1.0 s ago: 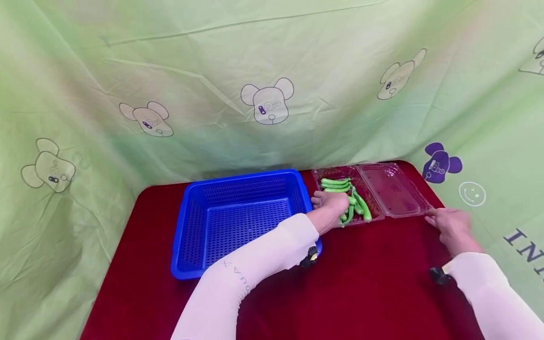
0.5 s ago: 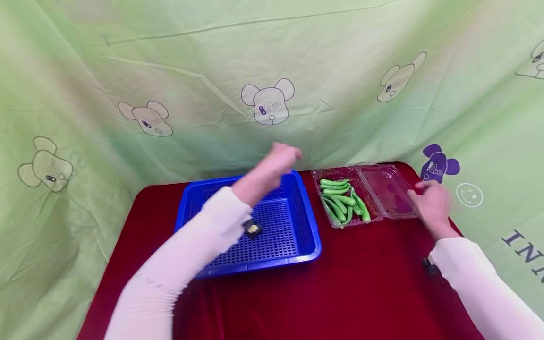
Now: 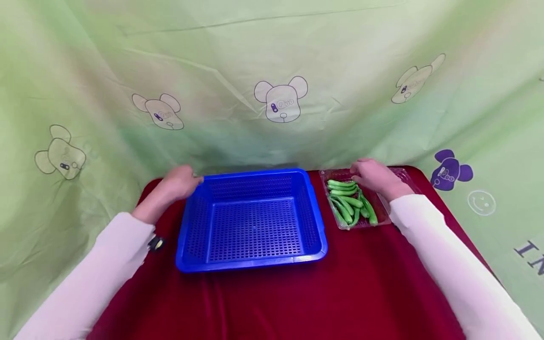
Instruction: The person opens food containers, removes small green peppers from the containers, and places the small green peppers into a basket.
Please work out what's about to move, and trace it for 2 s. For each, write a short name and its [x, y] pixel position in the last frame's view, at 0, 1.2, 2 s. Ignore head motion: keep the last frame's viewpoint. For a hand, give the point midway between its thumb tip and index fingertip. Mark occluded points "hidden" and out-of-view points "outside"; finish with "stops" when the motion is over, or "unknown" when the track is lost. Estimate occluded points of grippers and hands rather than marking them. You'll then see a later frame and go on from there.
small green pepper: [342, 183] [337, 185] [330, 166]

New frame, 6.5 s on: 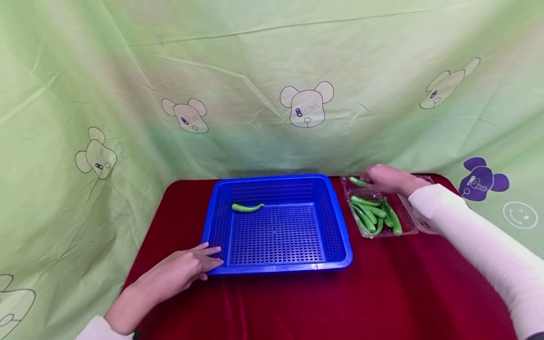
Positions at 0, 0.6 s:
small green pepper: [361, 183] [302, 170]
right hand: [372, 187] [317, 174]

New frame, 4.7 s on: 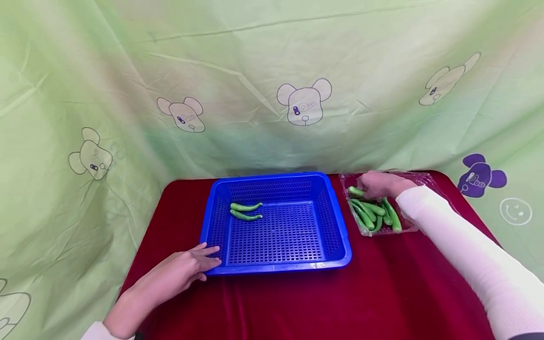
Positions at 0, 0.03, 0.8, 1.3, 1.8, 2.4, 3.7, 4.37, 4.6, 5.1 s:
small green pepper: [359, 192] [359, 190] [306, 185] [260, 181] [239, 218] [239, 220] [243, 219] stops

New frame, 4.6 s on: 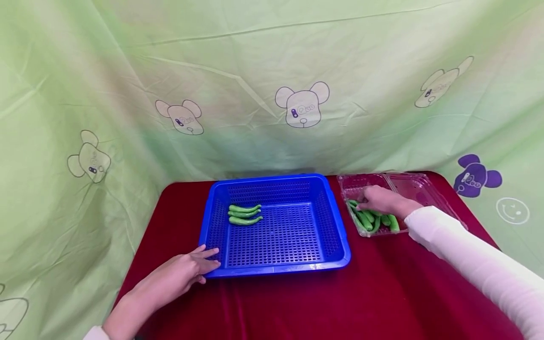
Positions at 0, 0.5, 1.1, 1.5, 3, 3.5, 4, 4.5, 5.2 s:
small green pepper: [366, 212] [361, 206] [351, 187] [341, 171] [236, 228] [238, 227] [246, 228] stops
right hand: [365, 210] [362, 205] [358, 190] [346, 175] [247, 232] [247, 226] [316, 176] [380, 189] [389, 201]

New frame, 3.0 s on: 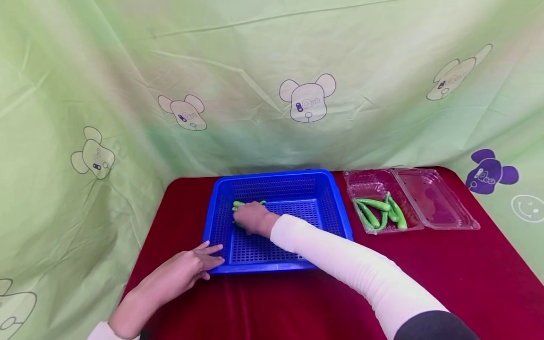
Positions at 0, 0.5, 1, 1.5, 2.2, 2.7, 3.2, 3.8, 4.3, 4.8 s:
small green pepper: [392, 212] [392, 212] [392, 212] [392, 212] [392, 212] [392, 212] [386, 201] [385, 195] [370, 167] [281, 179]
right hand: [251, 229] [251, 223] [322, 172] [388, 186] [398, 198] [402, 219] [401, 213] [399, 201] [388, 173] [299, 181]

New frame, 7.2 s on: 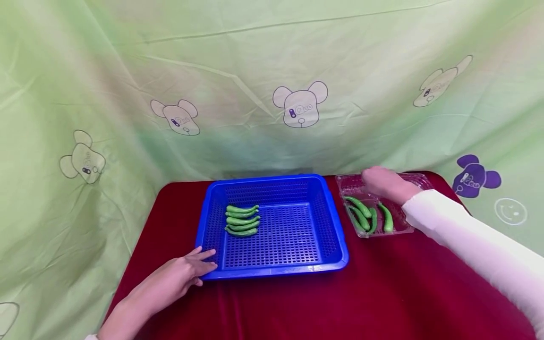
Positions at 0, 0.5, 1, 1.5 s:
small green pepper: [360, 205] [358, 203] [356, 197] [331, 161]
right hand: [370, 191] [367, 207] [366, 199] [339, 164]

